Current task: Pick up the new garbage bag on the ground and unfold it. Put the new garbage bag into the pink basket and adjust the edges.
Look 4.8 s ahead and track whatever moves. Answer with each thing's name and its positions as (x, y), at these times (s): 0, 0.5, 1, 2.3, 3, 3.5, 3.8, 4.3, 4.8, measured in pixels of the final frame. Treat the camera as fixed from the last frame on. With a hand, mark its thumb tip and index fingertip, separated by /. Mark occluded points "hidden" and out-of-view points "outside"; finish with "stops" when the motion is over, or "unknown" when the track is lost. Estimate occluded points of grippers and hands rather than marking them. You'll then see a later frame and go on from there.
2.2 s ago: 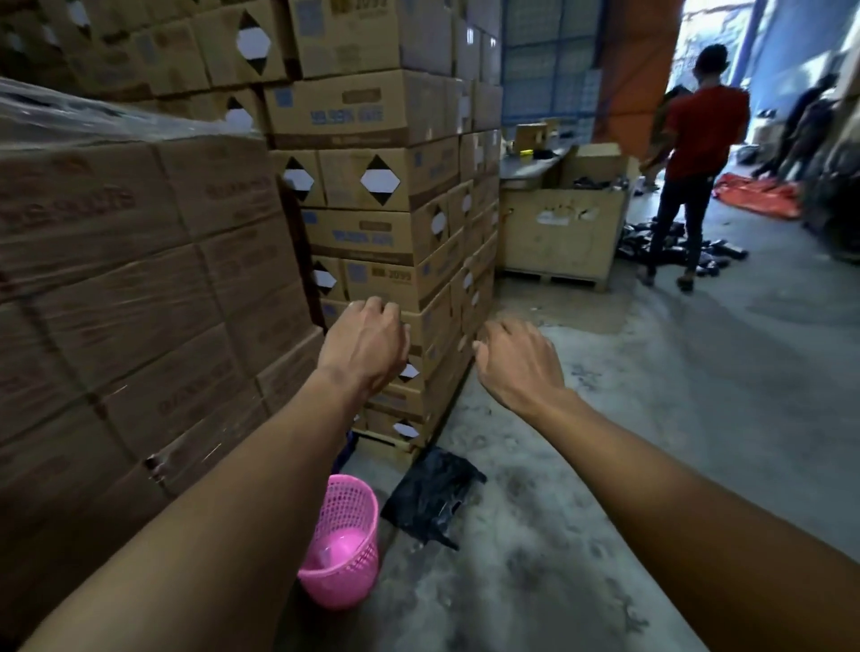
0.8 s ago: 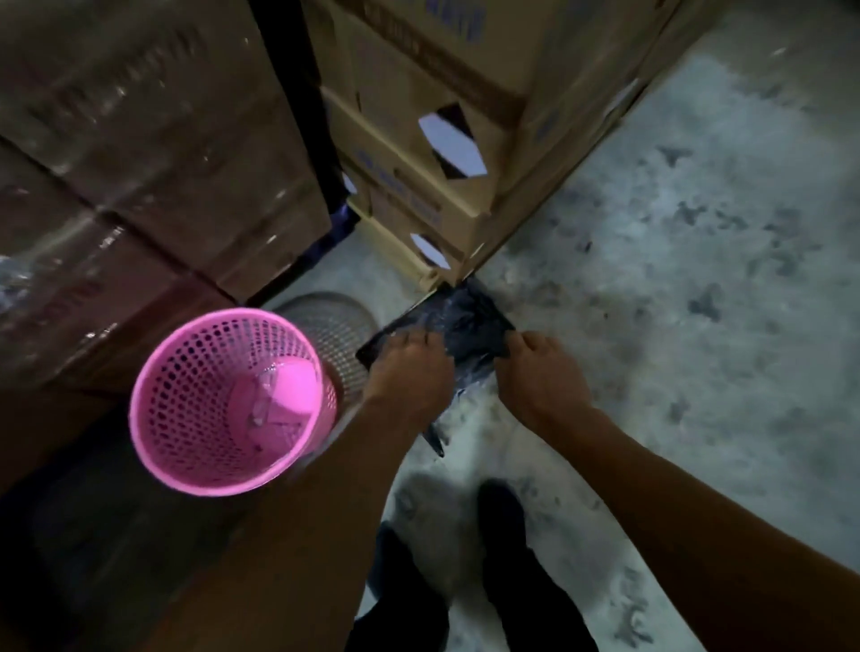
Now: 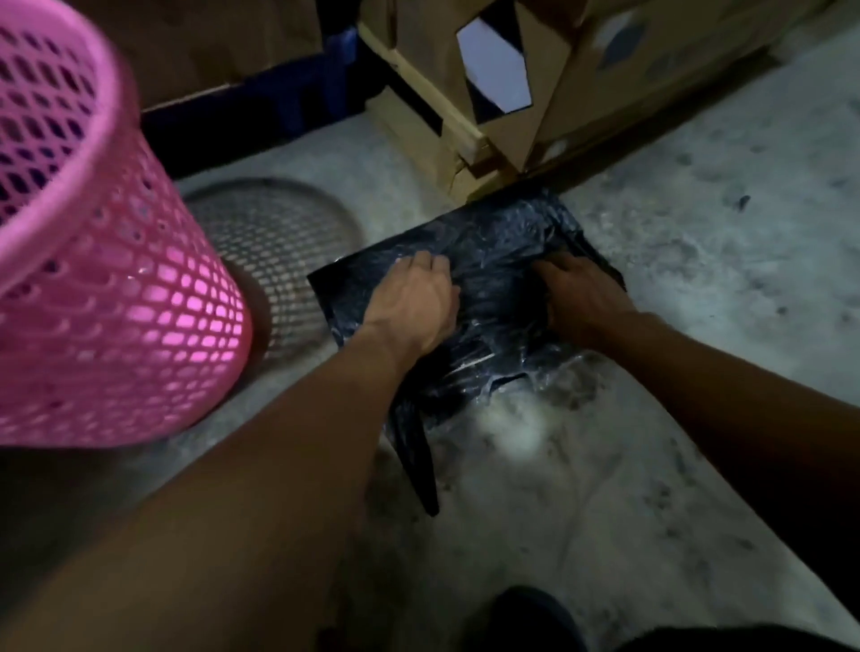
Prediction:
black garbage bag: (477, 298) (470, 293) (468, 294) outside outside outside outside outside outside
left hand: (457, 283)/(438, 268) (473, 373)/(435, 298) (433, 356)/(435, 347) unknown
right hand: (550, 306)/(539, 265) (530, 337)/(514, 281) (543, 308)/(523, 302) outside unknown

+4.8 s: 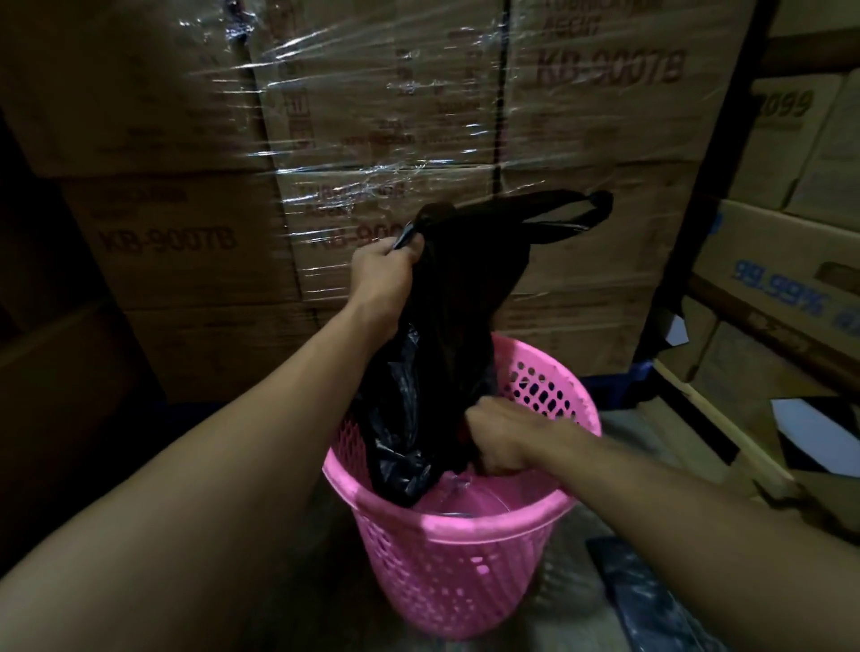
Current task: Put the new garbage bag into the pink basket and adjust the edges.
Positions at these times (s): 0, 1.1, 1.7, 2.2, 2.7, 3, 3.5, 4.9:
black garbage bag: (437, 350) (439, 412) (459, 405) (460, 419) (464, 412) (460, 415) stops
left hand: (423, 243)/(430, 249) (412, 362)/(408, 361) (386, 357)/(403, 359) (390, 367)/(419, 359) (388, 435)/(424, 329) (376, 386)/(412, 367) (391, 374)/(390, 363) (407, 325)/(381, 321)
right hand: (483, 456)/(488, 449) (507, 341)/(521, 335) (529, 320)/(512, 317) (502, 423)/(476, 328) (520, 346)/(487, 312) (495, 335)/(490, 322) (525, 321)/(526, 319) (509, 313)/(509, 312)

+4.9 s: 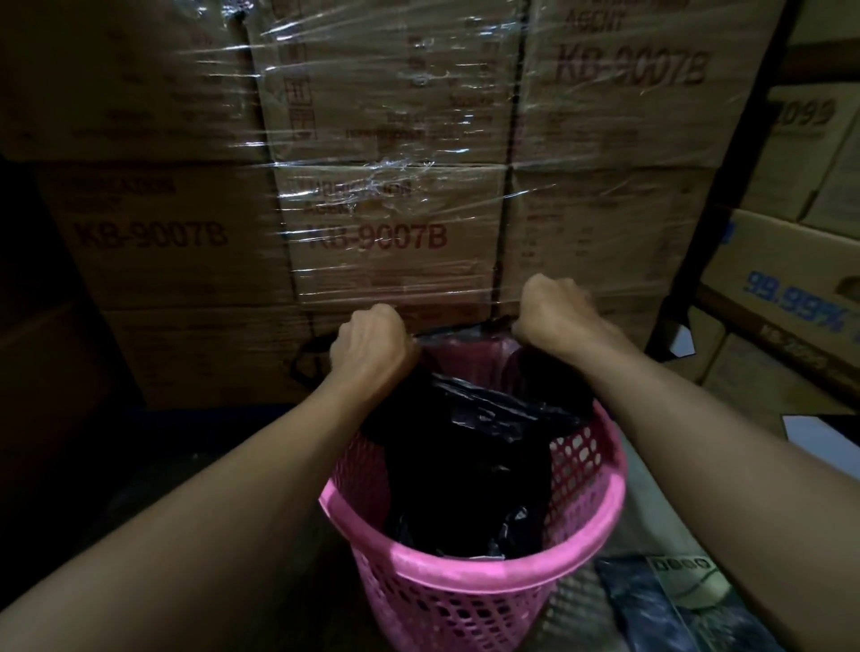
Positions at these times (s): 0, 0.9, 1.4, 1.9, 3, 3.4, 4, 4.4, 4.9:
black garbage bag: (470, 437) (467, 446) (466, 444) (463, 431) (470, 428) (477, 423) (483, 428) (481, 425) (490, 430)
pink plastic basket: (470, 538) (474, 510) (467, 517) (459, 530) (461, 558) (468, 551) stops
left hand: (413, 333)/(384, 328) (401, 379)/(398, 352) (368, 342)/(380, 368) (296, 334)/(301, 329) (432, 552)/(435, 456) (441, 511)/(434, 484) (408, 531)/(410, 498) (396, 544)/(420, 501) (429, 454)/(444, 438)
right hand: (524, 323)/(524, 322) (505, 365)/(519, 357) (544, 372)/(537, 384) (583, 350)/(591, 354) (522, 559)/(508, 460) (555, 498)/(549, 480) (564, 522)/(545, 509) (565, 528)/(546, 516) (561, 461)/(546, 457)

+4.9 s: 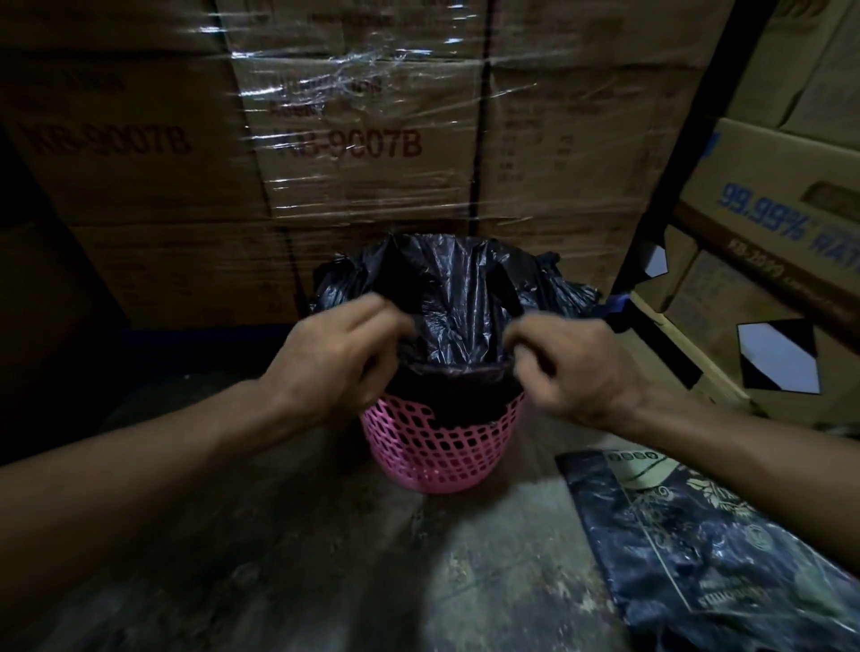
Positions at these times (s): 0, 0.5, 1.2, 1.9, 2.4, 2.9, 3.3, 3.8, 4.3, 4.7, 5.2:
left hand: (396, 341)/(411, 329) (387, 292)/(348, 257) (346, 289)/(343, 280) (348, 295)/(358, 311) unknown
right hand: (518, 347)/(506, 345) (486, 294)/(513, 267) (558, 284)/(546, 287) (590, 285)/(569, 299) unknown

